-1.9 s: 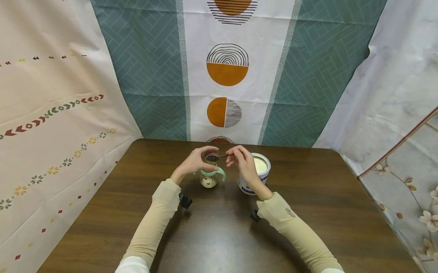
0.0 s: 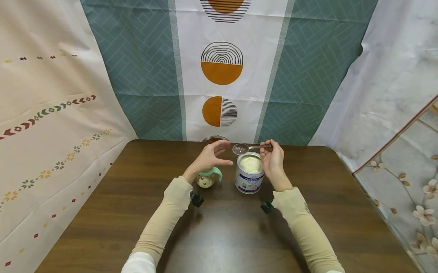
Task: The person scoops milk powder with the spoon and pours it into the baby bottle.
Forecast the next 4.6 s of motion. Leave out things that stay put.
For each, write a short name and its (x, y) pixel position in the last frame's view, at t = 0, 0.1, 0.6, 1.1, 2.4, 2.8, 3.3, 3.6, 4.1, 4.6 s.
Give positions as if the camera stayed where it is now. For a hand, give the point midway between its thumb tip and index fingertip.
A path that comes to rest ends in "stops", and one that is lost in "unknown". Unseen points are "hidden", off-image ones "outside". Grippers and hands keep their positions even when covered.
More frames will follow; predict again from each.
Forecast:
metal spoon: (252, 148) (253, 148) (259, 149) (262, 150) (263, 154) (263, 156) stops
left hand: (229, 153) (230, 153) (234, 153) (238, 157) (248, 163) stops
right hand: (267, 142) (269, 142) (274, 144) (277, 145) (274, 147) (273, 149) (271, 152) (270, 150) (271, 149) (277, 150)

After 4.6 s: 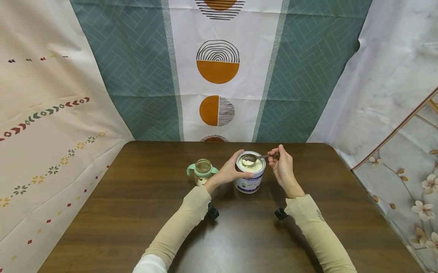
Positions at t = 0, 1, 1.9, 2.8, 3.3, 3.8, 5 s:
metal spoon: (262, 157) (264, 157) (263, 155) (261, 155) (259, 156) (256, 155) (254, 153)
left hand: (246, 161) (247, 161) (246, 161) (243, 160) (243, 160) (239, 159) (234, 158)

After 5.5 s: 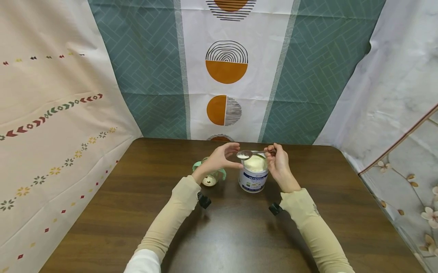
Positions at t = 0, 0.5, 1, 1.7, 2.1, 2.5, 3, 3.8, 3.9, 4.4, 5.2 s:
metal spoon: (256, 152) (254, 153) (250, 153) (245, 153) (240, 154) (238, 154) (233, 154) (222, 156) (221, 157) (222, 156) (237, 149)
left hand: (238, 156) (236, 154) (233, 153) (229, 153) (225, 154) (222, 155) (218, 157) (218, 161) (218, 161) (218, 160) (223, 154)
right hand: (270, 146) (268, 146) (264, 146) (258, 146) (254, 147) (251, 147) (245, 147) (229, 151) (227, 151) (228, 152) (252, 144)

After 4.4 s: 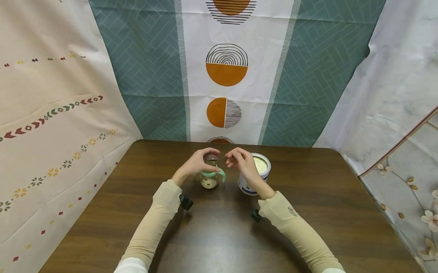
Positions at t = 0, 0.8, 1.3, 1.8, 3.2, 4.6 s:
metal spoon: (222, 159) (237, 151) (245, 150) (254, 149) (267, 149) (263, 157)
left hand: (218, 162) (222, 156) (225, 155) (228, 154) (244, 158) (250, 162)
right hand: (228, 154) (251, 146) (261, 143) (269, 143) (277, 140) (266, 147)

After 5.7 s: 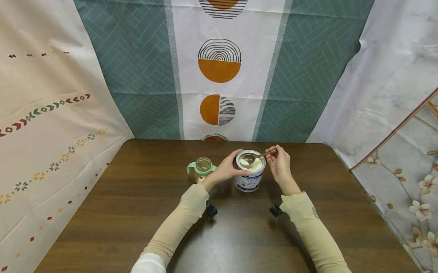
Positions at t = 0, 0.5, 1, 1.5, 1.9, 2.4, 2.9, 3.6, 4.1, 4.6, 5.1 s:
metal spoon: (261, 155) (263, 157) (262, 156) (261, 155) (261, 154) (259, 154) (257, 154) (255, 153) (251, 152) (248, 153) (244, 152)
left hand: (244, 161) (247, 160) (247, 161) (247, 160) (247, 160) (244, 161) (241, 160) (236, 158) (233, 156) (230, 154) (226, 152)
right hand: (272, 147) (275, 149) (274, 150) (273, 148) (273, 147) (272, 147) (270, 146) (268, 145) (266, 144) (263, 145) (260, 145)

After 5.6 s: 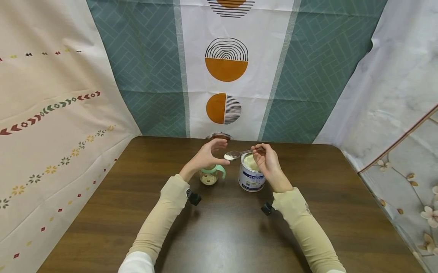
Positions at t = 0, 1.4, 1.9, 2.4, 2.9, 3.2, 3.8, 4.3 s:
metal spoon: (244, 152) (228, 153) (220, 157) (216, 159) (217, 158) (221, 154) (227, 152) (233, 150)
left hand: (226, 152) (213, 157) (212, 159) (213, 160) (212, 160) (211, 159) (211, 156) (212, 153)
right hand: (258, 145) (240, 146) (229, 148) (220, 156) (223, 153) (231, 147) (241, 146) (247, 145)

